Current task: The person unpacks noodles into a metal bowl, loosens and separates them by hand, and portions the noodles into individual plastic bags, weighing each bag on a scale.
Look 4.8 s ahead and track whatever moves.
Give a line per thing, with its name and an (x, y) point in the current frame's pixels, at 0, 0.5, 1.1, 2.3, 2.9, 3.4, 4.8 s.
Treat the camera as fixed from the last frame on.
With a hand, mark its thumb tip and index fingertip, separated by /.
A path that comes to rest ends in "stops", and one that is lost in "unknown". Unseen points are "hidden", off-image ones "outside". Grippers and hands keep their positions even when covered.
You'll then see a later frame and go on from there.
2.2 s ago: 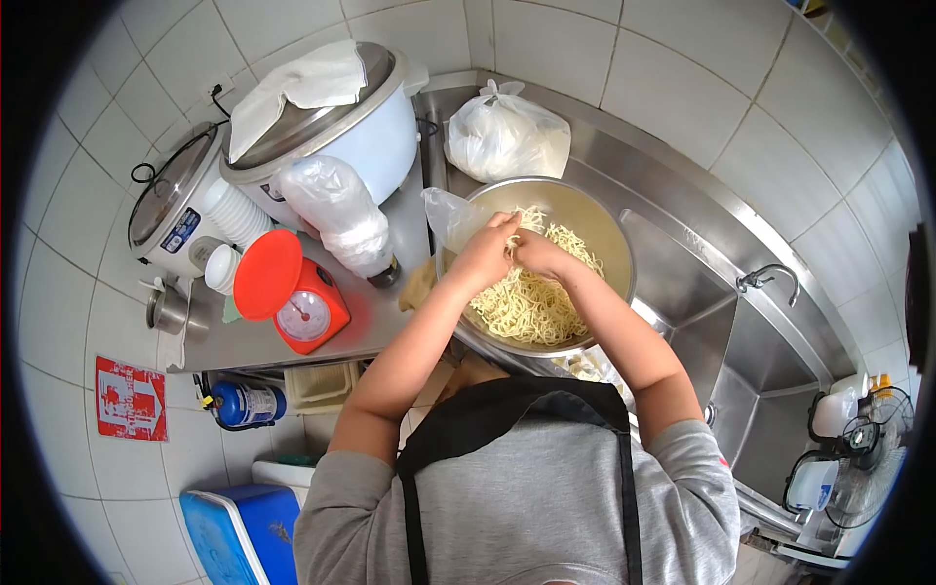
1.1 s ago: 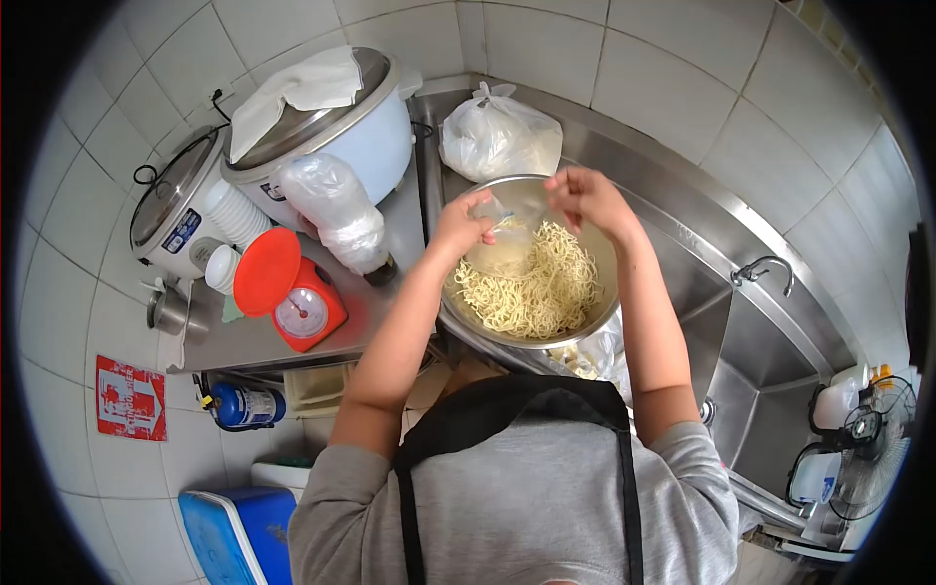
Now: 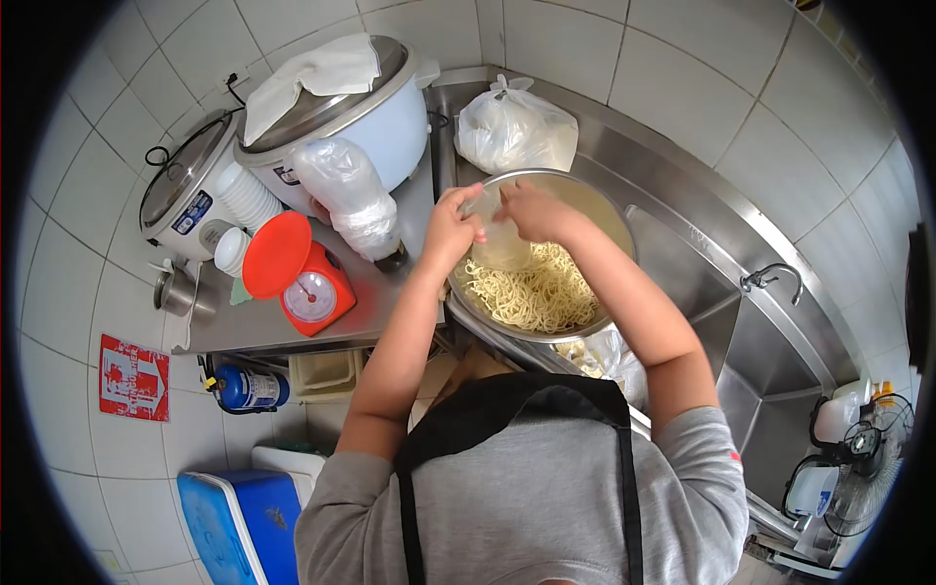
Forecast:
clear plastic portion bag: (500, 234) (501, 230) (311, 197) (242, 235) (492, 247) (538, 247) (225, 232)
handful of yellow noodles: hidden hidden hidden (523, 242) (611, 79) (570, 48) hidden
left hand: (474, 221)/(479, 193) (472, 216)/(474, 195) (220, 166)/(236, 132) (214, 226)/(207, 202) (468, 228)/(473, 187) (546, 226)/(538, 193) (189, 194)/(183, 172)
right hand: (518, 224)/(499, 217) (560, 207)/(554, 204) (521, 271)/(505, 266) (533, 234)/(521, 224) outside outside (588, 190)/(586, 194)

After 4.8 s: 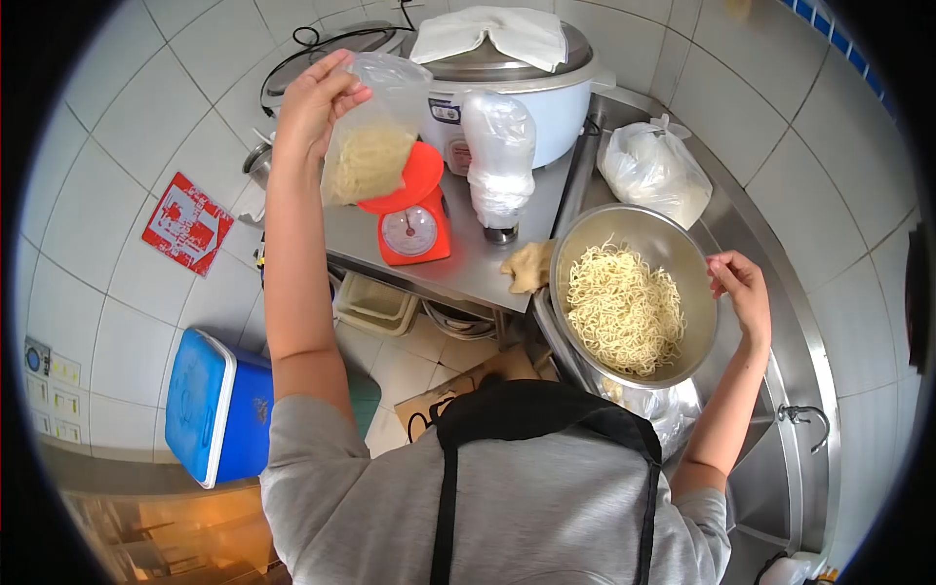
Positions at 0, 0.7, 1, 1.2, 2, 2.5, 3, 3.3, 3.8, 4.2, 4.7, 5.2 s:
clear plastic portion bag: (371, 132) (424, 159) (430, 174) (429, 173) (409, 178) (408, 182) (460, 191) (594, 243) (621, 237) (623, 229) (642, 267) (639, 278)
left hand: (353, 79)/(352, 57) (404, 161)/(401, 127) (424, 178)/(423, 171) (430, 182)/(430, 176) (390, 194)/(395, 173) (381, 200)/(379, 183) (434, 139)/(448, 106) (558, 197)/(579, 165) (620, 202)/(626, 177) (626, 196)/(623, 169) (646, 244)/(649, 219) (633, 257)/(636, 227)
right hand: (712, 263)/(709, 265) (696, 289)/(691, 289) (687, 286)/(683, 290) (683, 282)/(680, 284) (686, 284)/(683, 285) (663, 276)/(663, 273) (650, 264)/(649, 259) (690, 252)/(687, 245) (700, 276)/(698, 270) (782, 205)/(778, 199) (819, 95)/(815, 88) (687, 216)/(679, 210)

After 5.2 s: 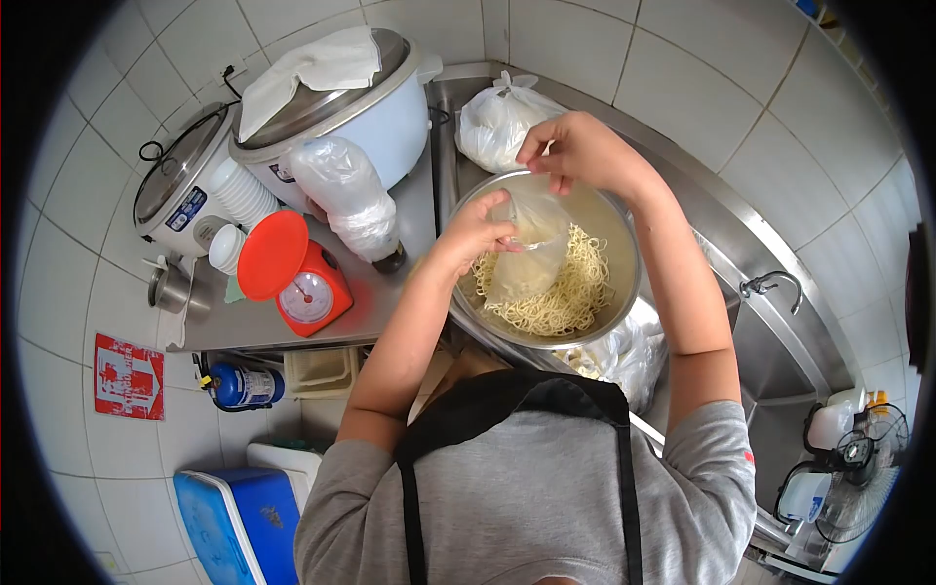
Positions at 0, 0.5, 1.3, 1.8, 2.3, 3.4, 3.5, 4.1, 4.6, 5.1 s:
clear plastic portion bag: (528, 246) (502, 231) (521, 239) (524, 245) (522, 217) (557, 224) (552, 237) (545, 288) (537, 292) (575, 245)
left hand: (511, 230)/(506, 197) (495, 214)/(489, 180) (518, 218)/(511, 182) (522, 221)/(519, 185) (488, 193)/(495, 161) (462, 159)/(465, 140) (462, 175)/(467, 156) (563, 238)/(570, 247) (556, 250)/(563, 236) (559, 204)/(565, 203)
right hand: (543, 166)/(533, 165) (581, 221)/(577, 218) outside (533, 184)/(520, 178) (570, 201)/(559, 196) (542, 175)/(547, 179) (529, 195)/(534, 195) (493, 230)/(501, 219) (509, 245)/(522, 241) (560, 249)/(625, 207)

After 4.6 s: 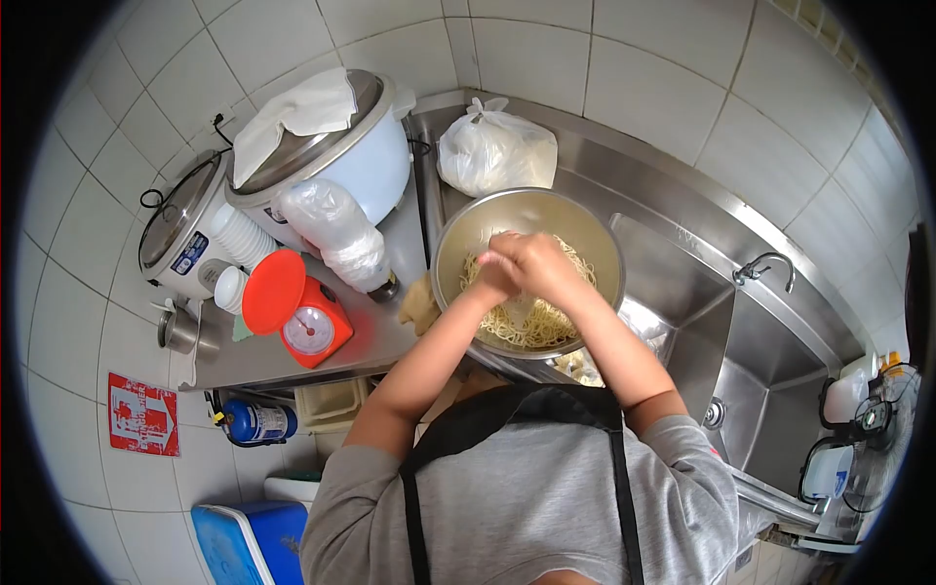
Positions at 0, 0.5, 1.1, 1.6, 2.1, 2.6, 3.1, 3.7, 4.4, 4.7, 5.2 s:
clear plastic portion bag: (519, 304) (541, 253) (520, 222) (521, 306) (640, 234) (582, 312) (572, 329) (545, 282) (629, 288) (662, 319) (587, 378)
left hand: (537, 263)/(542, 248) (523, 218)/(529, 216) (519, 217)/(521, 218) (568, 289)/(553, 272) (618, 204)/(608, 204) (593, 295)/(584, 281) (582, 301)/(582, 286) (544, 250)/(542, 241) (642, 255)/(632, 253) (666, 305)/(673, 278) (461, 252)/(470, 244)
right hand: (483, 262)/(496, 257) (525, 258)/(578, 210) (499, 275)/(483, 240) (614, 279)/(618, 271) (578, 235)/(575, 227) (601, 284)/(610, 303) (584, 296)/(590, 277) (551, 257)/(562, 250) (642, 235)/(648, 240) (683, 290)/(691, 293) (567, 374)/(570, 372)

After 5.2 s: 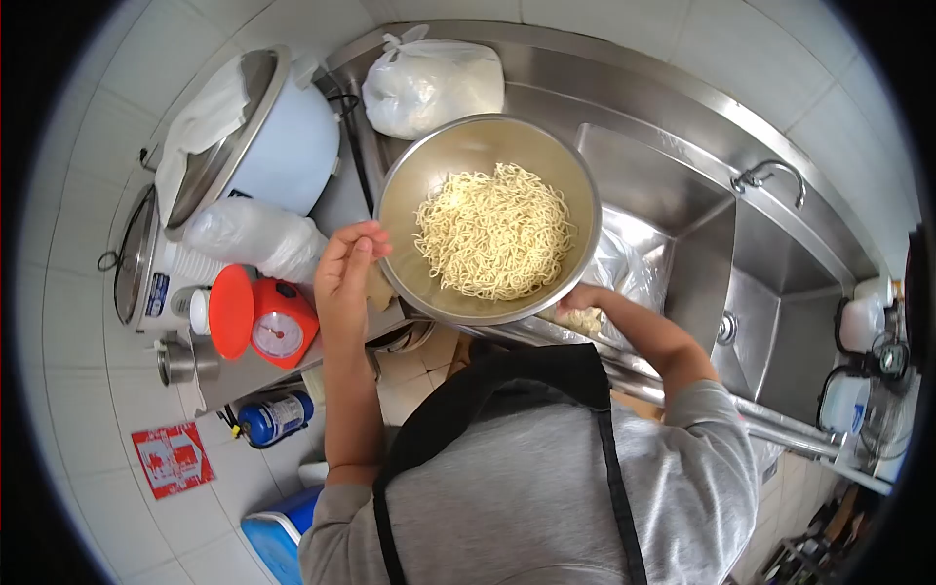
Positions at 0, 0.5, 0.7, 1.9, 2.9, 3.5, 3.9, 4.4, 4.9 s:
clear plastic portion bag: hidden hidden hidden (387, 165) (303, 147) (389, 184) (363, 190) (337, 161) (354, 164)
handful of yellow noodles: hidden hidden hidden hidden (422, 108) (456, 230) (441, 211) (413, 96) (481, 160)
left hand: (370, 241)/(381, 226) (238, 245)/(214, 240) (209, 230)/(198, 225) (346, 187)/(350, 165) (277, 173)/(264, 149) (397, 215)/(362, 191) (370, 224)/(335, 202) (323, 191)/(306, 166) (331, 196)/(322, 165)
right hand: (556, 313)/(560, 309) (590, 270)/(583, 267) (654, 199)/(649, 199) (422, 160)/(418, 131) (406, 61)/(392, 44) (447, 241)/(433, 212) (444, 195)/(419, 168) (372, 15)/outside (468, 137)/(457, 119)

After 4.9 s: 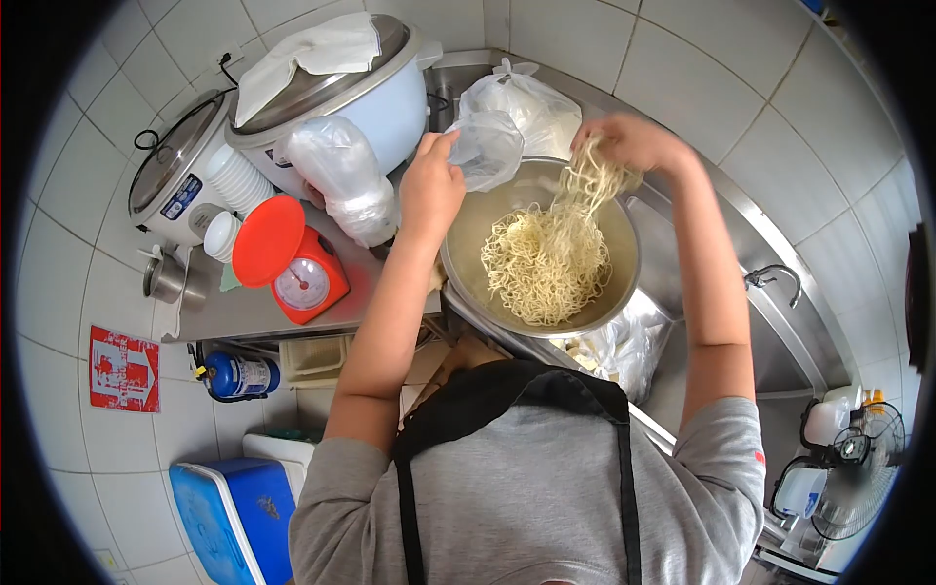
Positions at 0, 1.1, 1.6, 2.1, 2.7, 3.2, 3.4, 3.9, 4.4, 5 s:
clear plastic portion bag: (486, 149) (506, 155) (485, 145) (562, 227) (521, 249) (510, 228) (512, 200) (489, 206) (481, 213) (508, 201)
handful of yellow noodles: (585, 190) (639, 85) (626, 78) (635, 64) (529, 232) hidden hidden hidden hidden hidden
handful of yellow noodles: hidden hidden hidden hidden hidden hidden hidden hidden (532, 259) (637, 69)
left hand: (453, 166)/(457, 136) (474, 160)/(477, 143) (457, 152)/(455, 135) (537, 217)/(543, 192) (524, 235)/(532, 220) (521, 213)/(519, 182) (512, 188)/(508, 158) (470, 201)/(472, 172) (460, 218)/(457, 194) (500, 199)/(494, 159)

